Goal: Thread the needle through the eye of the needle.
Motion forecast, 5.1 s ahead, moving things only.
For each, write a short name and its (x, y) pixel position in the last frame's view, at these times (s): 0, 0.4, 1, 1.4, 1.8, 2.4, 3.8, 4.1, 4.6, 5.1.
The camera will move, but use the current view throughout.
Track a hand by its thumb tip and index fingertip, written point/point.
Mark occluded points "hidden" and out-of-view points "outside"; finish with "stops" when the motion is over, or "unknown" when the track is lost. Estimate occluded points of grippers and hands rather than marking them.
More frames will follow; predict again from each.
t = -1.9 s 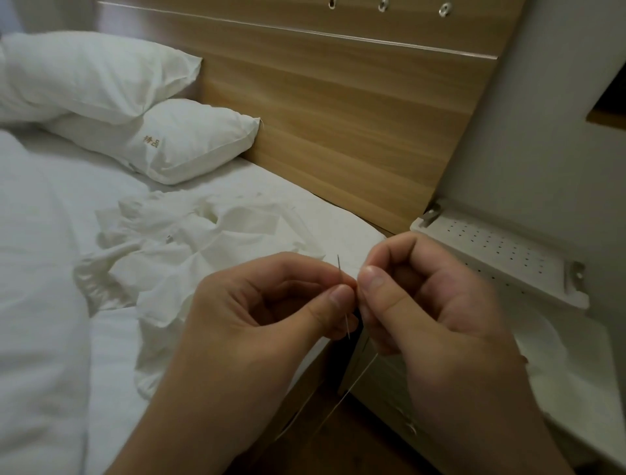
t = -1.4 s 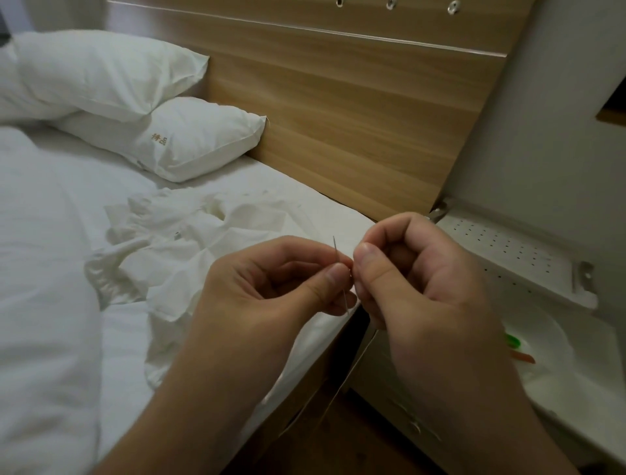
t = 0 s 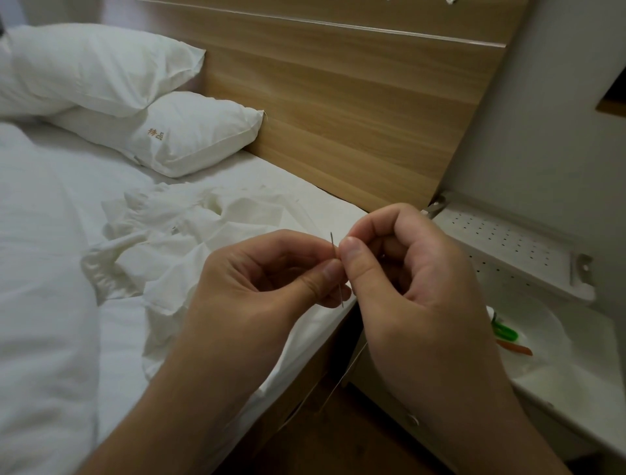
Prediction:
length of white thread: (354, 360) (354, 361) (356, 347) (359, 349) (359, 351) (361, 346) (363, 354) stops
left hand: (338, 271)/(344, 259) (343, 273)/(345, 257) (338, 268)/(340, 247) (344, 272)/(346, 253) (343, 273)/(347, 251) (346, 270)/(346, 249) (345, 273)/(347, 254) (344, 276)/(349, 259) (338, 273)/(343, 255) (345, 277)/(347, 259)
right hand: (342, 244)/(341, 249) (342, 245)/(340, 250) (351, 245)/(346, 251) (351, 247)/(346, 251) (350, 246)/(348, 252) (357, 250)/(353, 256) (355, 252)/(351, 256) (356, 250)/(352, 254) (360, 248)/(355, 255) (352, 248)/(350, 255)

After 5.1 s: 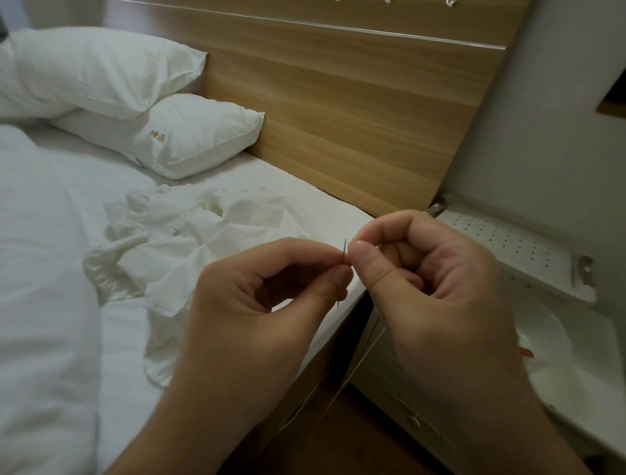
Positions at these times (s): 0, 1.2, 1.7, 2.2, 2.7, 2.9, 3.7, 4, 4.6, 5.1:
metal sewing needle: (341, 270) (344, 270) (346, 265) (348, 261) (350, 261) (350, 261) (353, 261) (355, 263) (348, 277) (343, 288)
left hand: (346, 279)/(348, 261) (344, 282)/(349, 262) (346, 279)/(349, 259) (345, 277)/(339, 269) (347, 280)/(338, 273) (348, 278)/(338, 271) (351, 281)/(357, 261) (352, 284)/(359, 262) (352, 289)/(358, 259) (332, 264)/(341, 262)
right hand: (353, 250)/(351, 258) (352, 253)/(353, 261) (354, 257)/(354, 259) (364, 267)/(356, 260) (362, 266)/(352, 258) (364, 272)/(352, 257) (371, 250)/(359, 259) (368, 255)/(354, 261) (353, 271)/(350, 261) (337, 278)/(342, 272)

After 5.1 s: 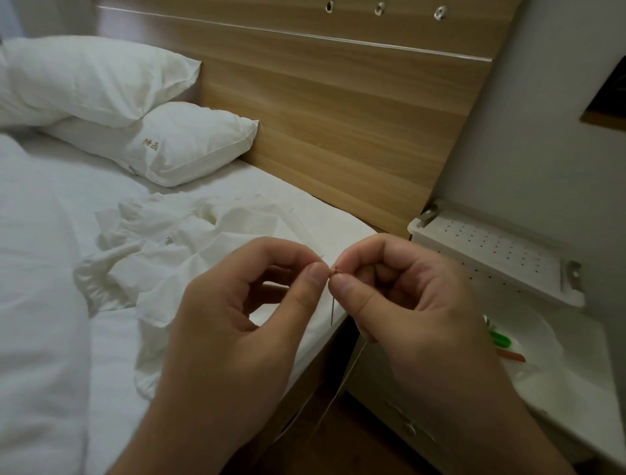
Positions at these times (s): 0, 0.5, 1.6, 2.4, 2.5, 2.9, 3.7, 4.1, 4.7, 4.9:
metal sewing needle: (333, 299) (330, 308) (349, 285) (314, 310) (314, 312) (308, 345) (299, 356) (314, 361) (330, 365) (323, 377)
length of white thread: (354, 362) (355, 368) (363, 358) (335, 371) (334, 373) (328, 391) (294, 328) (300, 340) (329, 356) (340, 358)
left hand: (322, 274)/(331, 273) (283, 253)/(297, 268) (284, 269)/(292, 277) (310, 274)/(315, 263) (303, 271)/(310, 260) (254, 247)/(263, 248) (245, 238)/(252, 248) (225, 227)/(227, 237) (255, 239)/(255, 248) (292, 258)/(293, 265)
right hand: (327, 288)/(331, 283) (323, 290)/(326, 290) (360, 270)/(349, 263) (306, 288)/(312, 294) (306, 290)/(309, 295) (296, 323)/(300, 328) (299, 330)/(299, 336) (310, 343)/(316, 352) (340, 363)/(326, 339) (354, 341)/(331, 326)

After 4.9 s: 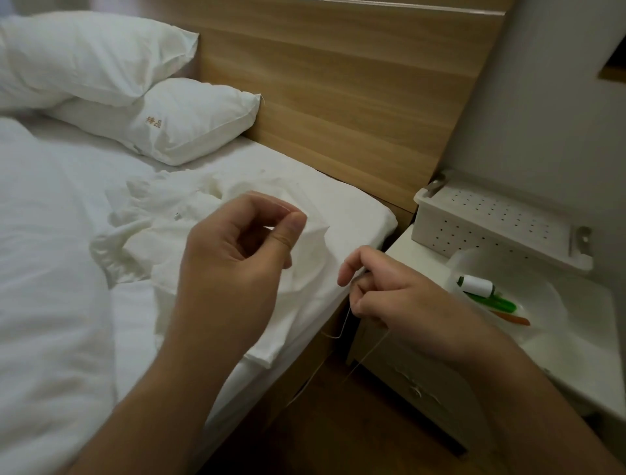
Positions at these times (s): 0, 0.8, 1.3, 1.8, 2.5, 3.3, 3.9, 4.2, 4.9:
length of white thread: (345, 315) (357, 314) (352, 286) (372, 266) (363, 280) (350, 311) (391, 267) (367, 282) (372, 272)
left hand: (297, 221)/(299, 227) (338, 277)/(343, 284) (291, 256)/(297, 267) (288, 233)/(297, 242) (313, 267)/(318, 280) (357, 291)/(363, 298) (310, 271)/(317, 282) (348, 287)/(354, 299) (310, 272)/(319, 284)
right hand: (359, 302)/(337, 288) (353, 268)/(350, 257) (361, 278)/(351, 281) (378, 264)/(378, 277) (371, 269)/(371, 282) (355, 272)/(356, 287) (408, 257)/(406, 271) (373, 268)/(371, 279) (393, 266)/(391, 278)

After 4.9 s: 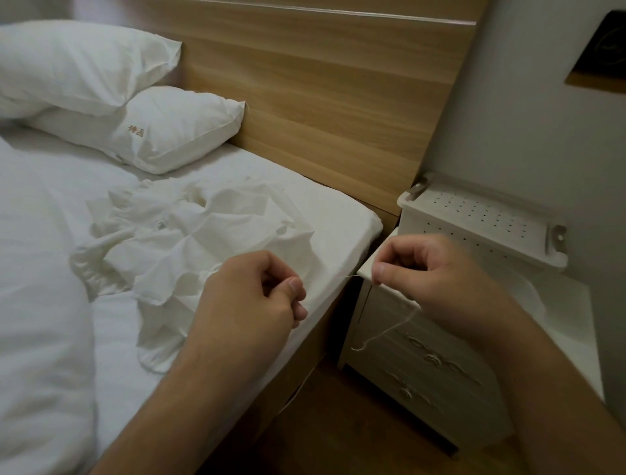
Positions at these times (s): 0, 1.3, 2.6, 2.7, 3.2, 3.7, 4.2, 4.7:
length of white thread: (352, 276) (353, 281) (366, 251) (364, 263) (338, 286) (351, 277) (320, 359) (349, 275)
left hand: (292, 278)/(300, 290) (295, 255)/(300, 266) (285, 253)/(292, 261) (297, 258)/(304, 267) (326, 284)/(335, 291) (311, 271)/(317, 280) (326, 283)/(332, 293) (305, 267)/(313, 275)
right hand: (373, 270)/(371, 282) (386, 244)/(381, 257) (387, 244)/(384, 257) (381, 251)/(377, 265) (341, 273)/(342, 287) (373, 263)/(371, 274) (344, 273)/(343, 286) (373, 262)/(374, 274)

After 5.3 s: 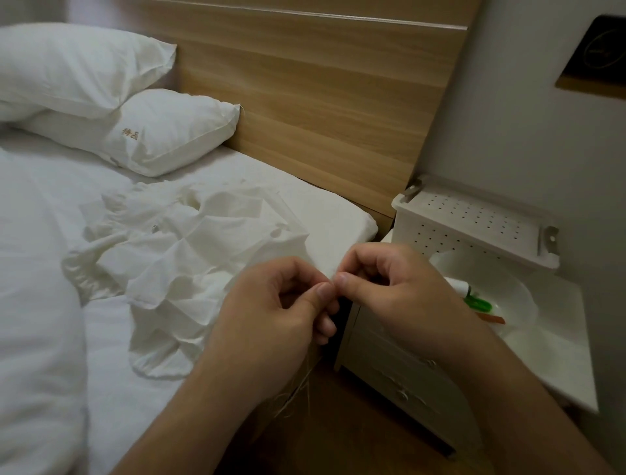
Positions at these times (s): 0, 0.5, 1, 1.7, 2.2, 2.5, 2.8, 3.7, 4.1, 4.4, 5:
length of white thread: (308, 367) (342, 276) (304, 364) (304, 367) (277, 386) (282, 378) (298, 368) (292, 375) (295, 368) (287, 369) (293, 365)
left hand: (321, 285)/(329, 296) (304, 275)/(309, 286) (308, 274)/(316, 283) (318, 289)/(327, 299) (302, 272)/(309, 282) (293, 266)/(301, 271) (313, 276)/(321, 279) (317, 285)/(328, 294) (318, 281)/(327, 288) (316, 278)/(322, 283) (307, 272)/(319, 279)
right hand: (336, 276)/(335, 289) (364, 269)/(363, 279) (345, 286)/(345, 297) (333, 283)/(334, 297) (356, 274)/(355, 283) (347, 285)/(348, 291) (332, 288)/(335, 295) (330, 281)/(337, 288) (340, 271)/(341, 276) (356, 252)/(351, 261) (363, 249)/(339, 268)

